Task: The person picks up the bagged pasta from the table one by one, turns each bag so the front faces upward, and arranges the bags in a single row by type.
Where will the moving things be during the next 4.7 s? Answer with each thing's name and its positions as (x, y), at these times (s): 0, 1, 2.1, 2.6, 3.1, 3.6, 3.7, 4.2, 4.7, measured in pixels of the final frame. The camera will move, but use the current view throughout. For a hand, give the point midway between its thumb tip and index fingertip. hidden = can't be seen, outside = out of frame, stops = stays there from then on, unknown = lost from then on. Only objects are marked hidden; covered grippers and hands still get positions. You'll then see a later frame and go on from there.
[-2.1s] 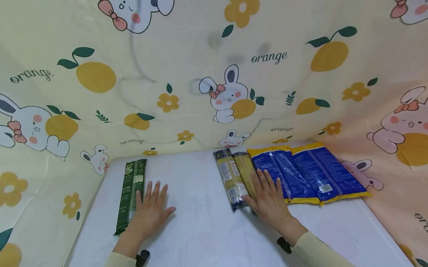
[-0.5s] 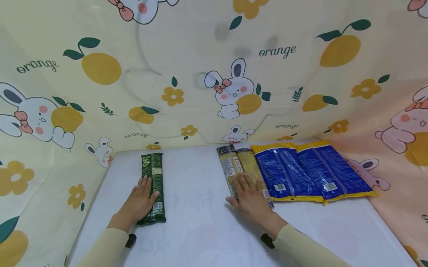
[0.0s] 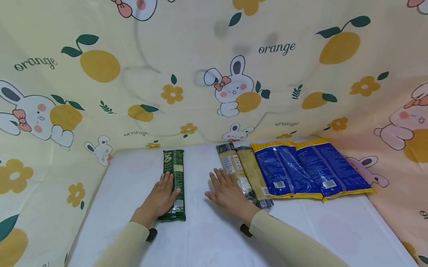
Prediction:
green Olivoila spaghetti bag: (173, 184) (204, 196) (203, 198) (204, 198) (204, 196) (205, 184) (206, 182) (206, 177) (210, 174)
left hand: (179, 182) (206, 195) (210, 160) (209, 160) (207, 156) (209, 140) (210, 138) (208, 134) (207, 131)
right hand: (213, 183) (209, 198) (221, 223) (220, 223) (221, 222) (222, 213) (222, 212) (220, 207) (224, 204)

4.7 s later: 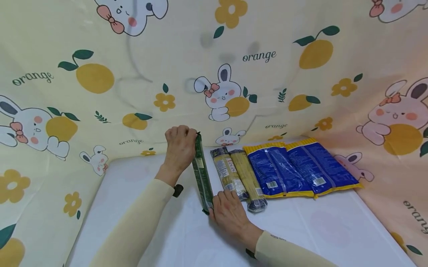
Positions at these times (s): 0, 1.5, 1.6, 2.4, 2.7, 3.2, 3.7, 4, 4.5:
green Olivoila spaghetti bag: (203, 176) (200, 181) (199, 182) (194, 183) (194, 185) (193, 186) (189, 192) (192, 194) (191, 196)
left hand: (199, 135) (199, 140) (198, 141) (189, 146) (189, 146) (187, 147) (180, 152) (182, 155) (183, 158)
right hand: (219, 205) (209, 211) (210, 208) (209, 200) (210, 199) (209, 202) (203, 204) (206, 202) (207, 202)

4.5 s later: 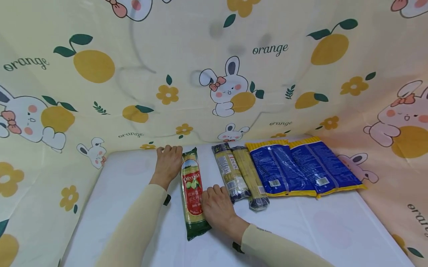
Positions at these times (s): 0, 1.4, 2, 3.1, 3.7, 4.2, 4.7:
green Olivoila spaghetti bag: (193, 193) (195, 193) (192, 194) (136, 197) (119, 197) (121, 198) (118, 201)
clear spaghetti bag with white back label: (230, 172) (230, 172) (230, 172) (230, 172) (230, 172) (227, 175) (217, 194)
left hand: (184, 154) (213, 198) (207, 199) (148, 203) (133, 202) (138, 204) (149, 200)
right hand: (209, 199) (230, 178) (230, 178) (230, 179) (230, 178) (225, 185) (214, 209)

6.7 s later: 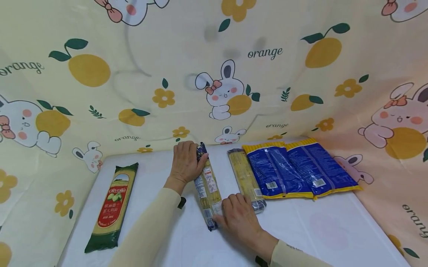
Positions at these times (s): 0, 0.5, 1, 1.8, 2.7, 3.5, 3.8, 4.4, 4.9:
clear spaghetti bag with white back label: (208, 187) (209, 184) (214, 175) (213, 178) (205, 184) (203, 192) (203, 196) (205, 195) (187, 194)
left hand: (206, 150) (207, 149) (215, 141) (213, 144) (202, 151) (202, 156) (205, 157) (226, 195) (201, 193)
right hand: (224, 212) (224, 211) (227, 202) (226, 203) (219, 208) (216, 212) (217, 210) (244, 180) unknown

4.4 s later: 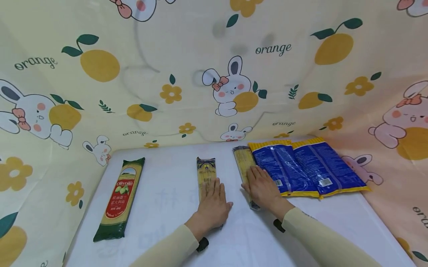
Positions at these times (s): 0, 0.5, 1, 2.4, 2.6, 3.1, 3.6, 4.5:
clear spaghetti bag with white back label: (209, 191) (193, 189) (157, 191) hidden (151, 190) stops
La Sicilia spaghetti bag with navy label: (249, 177) (249, 177) (249, 177) (234, 184) (225, 189) (225, 193) (228, 194) (229, 192)
left hand: (231, 192) (206, 189) (171, 191) unknown

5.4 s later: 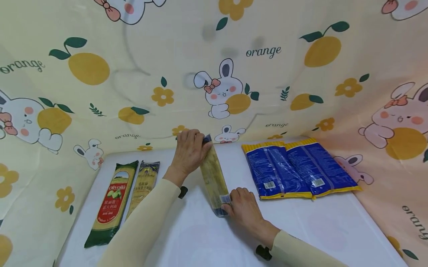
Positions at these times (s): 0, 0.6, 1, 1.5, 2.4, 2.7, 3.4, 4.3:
La Sicilia spaghetti bag with navy label: (214, 177) (215, 180) (210, 180) (200, 184) (199, 186) (199, 185) (197, 181) (189, 190)
left hand: (211, 141) (216, 142) (206, 142) (191, 145) (194, 148) (194, 147) (190, 143) (186, 153)
right hand: (232, 204) (227, 208) (219, 214) (221, 206) (216, 210) (217, 210) (211, 204) (201, 207)

